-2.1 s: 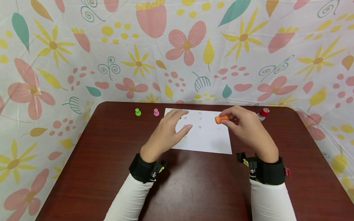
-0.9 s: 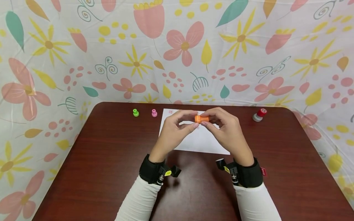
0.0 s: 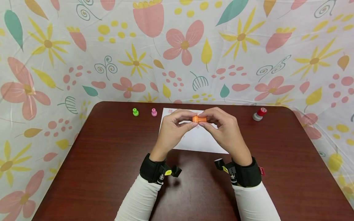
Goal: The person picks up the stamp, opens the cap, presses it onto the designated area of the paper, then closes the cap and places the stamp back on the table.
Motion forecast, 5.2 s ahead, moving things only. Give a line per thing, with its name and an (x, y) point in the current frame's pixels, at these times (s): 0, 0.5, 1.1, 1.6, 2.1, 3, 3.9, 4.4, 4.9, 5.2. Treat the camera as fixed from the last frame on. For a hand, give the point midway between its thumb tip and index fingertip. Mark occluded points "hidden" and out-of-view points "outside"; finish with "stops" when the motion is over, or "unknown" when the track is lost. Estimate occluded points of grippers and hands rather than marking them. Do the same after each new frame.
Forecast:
orange stamp: (201, 119) (201, 119) (202, 120) (201, 124) (200, 131) (198, 136) (197, 136) (198, 136) (198, 136) (200, 133)
orange stamp cap: (194, 119) (194, 119) (187, 116) (184, 114) (182, 113) (182, 113) (180, 113) (176, 111) stops
left hand: (202, 120) (202, 120) (195, 116) (191, 115) (189, 114) (189, 114) (189, 113) (184, 111) stops
right hand: (205, 122) (205, 122) (206, 122) (204, 126) (203, 132) (203, 136) (203, 137) (204, 138) (203, 137) (203, 133)

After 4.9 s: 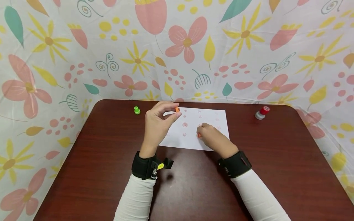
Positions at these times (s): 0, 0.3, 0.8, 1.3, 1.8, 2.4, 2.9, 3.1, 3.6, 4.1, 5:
orange stamp: (200, 135) (202, 131) (211, 116) (207, 116) (203, 118) (201, 116) (199, 117) (198, 118) (179, 119) (155, 121) (133, 125)
orange stamp cap: (178, 110) (178, 111) (185, 113) (194, 117) (195, 118) (194, 116) (192, 118) (192, 119) (176, 120) (154, 123) hidden
left hand: (186, 110) (186, 110) (192, 113) (201, 117) (203, 118) (201, 116) (204, 117) (204, 116) (185, 120) (162, 123) (140, 125)
right hand: (205, 136) (206, 132) (215, 118) (210, 118) (206, 120) (205, 117) (205, 118) (205, 118) (206, 115) (218, 116) (250, 102)

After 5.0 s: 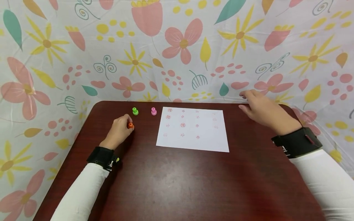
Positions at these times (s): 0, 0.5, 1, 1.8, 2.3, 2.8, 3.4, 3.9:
red and gray stamp: (259, 111) (259, 111) (260, 112) (259, 110) (259, 110) (257, 108) (244, 105) (222, 113)
gray stamp cap: (255, 115) (255, 115) (257, 115) (256, 116) (256, 116) (251, 111) (234, 107) (211, 113)
left hand: (138, 125) (136, 125) (138, 124) (161, 134) (171, 138) (169, 129) (173, 117) (191, 113)
right hand: (246, 102) (257, 101) (263, 104) (262, 110) (263, 112) (260, 109) (246, 107) (226, 115)

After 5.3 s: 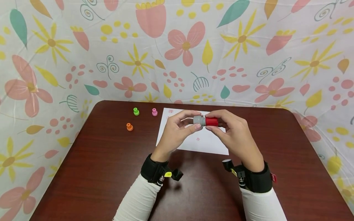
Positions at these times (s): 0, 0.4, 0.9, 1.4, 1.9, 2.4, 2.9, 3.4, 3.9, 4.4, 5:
red and gray stamp: (209, 122) (207, 123) (207, 123) (215, 118) (214, 120) (216, 126) (217, 131) (217, 135) stops
gray stamp cap: (197, 121) (195, 122) (195, 122) (185, 115) (179, 113) (176, 112) (173, 110) (174, 111) (175, 111) (176, 112) (179, 113)
left hand: (206, 121) (204, 122) (204, 122) (193, 115) (187, 114) (184, 112) (182, 111) (182, 111) (183, 112) (184, 112) (187, 114)
right hand: (212, 123) (211, 125) (210, 125) (220, 120) (217, 121) (220, 127) (222, 133) (222, 137) (222, 139) stops

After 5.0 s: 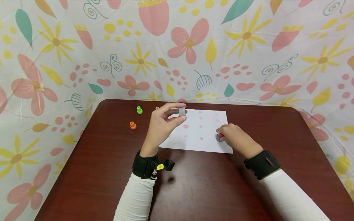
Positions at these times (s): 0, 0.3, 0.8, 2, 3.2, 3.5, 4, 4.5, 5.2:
red and gray stamp: (220, 136) (220, 135) (220, 135) (215, 117) (207, 121) (207, 121) (203, 123) (200, 122) (181, 116)
gray stamp cap: (182, 112) (182, 112) (180, 111) (187, 115) (194, 120) (194, 120) (193, 124) (192, 125) (177, 121)
left hand: (190, 112) (189, 113) (188, 112) (195, 116) (203, 121) (204, 121) (204, 123) (203, 125) (188, 119)
right hand: (226, 139) (227, 139) (227, 140) (220, 118) (210, 122) (209, 122) (206, 124) (204, 122) (211, 118)

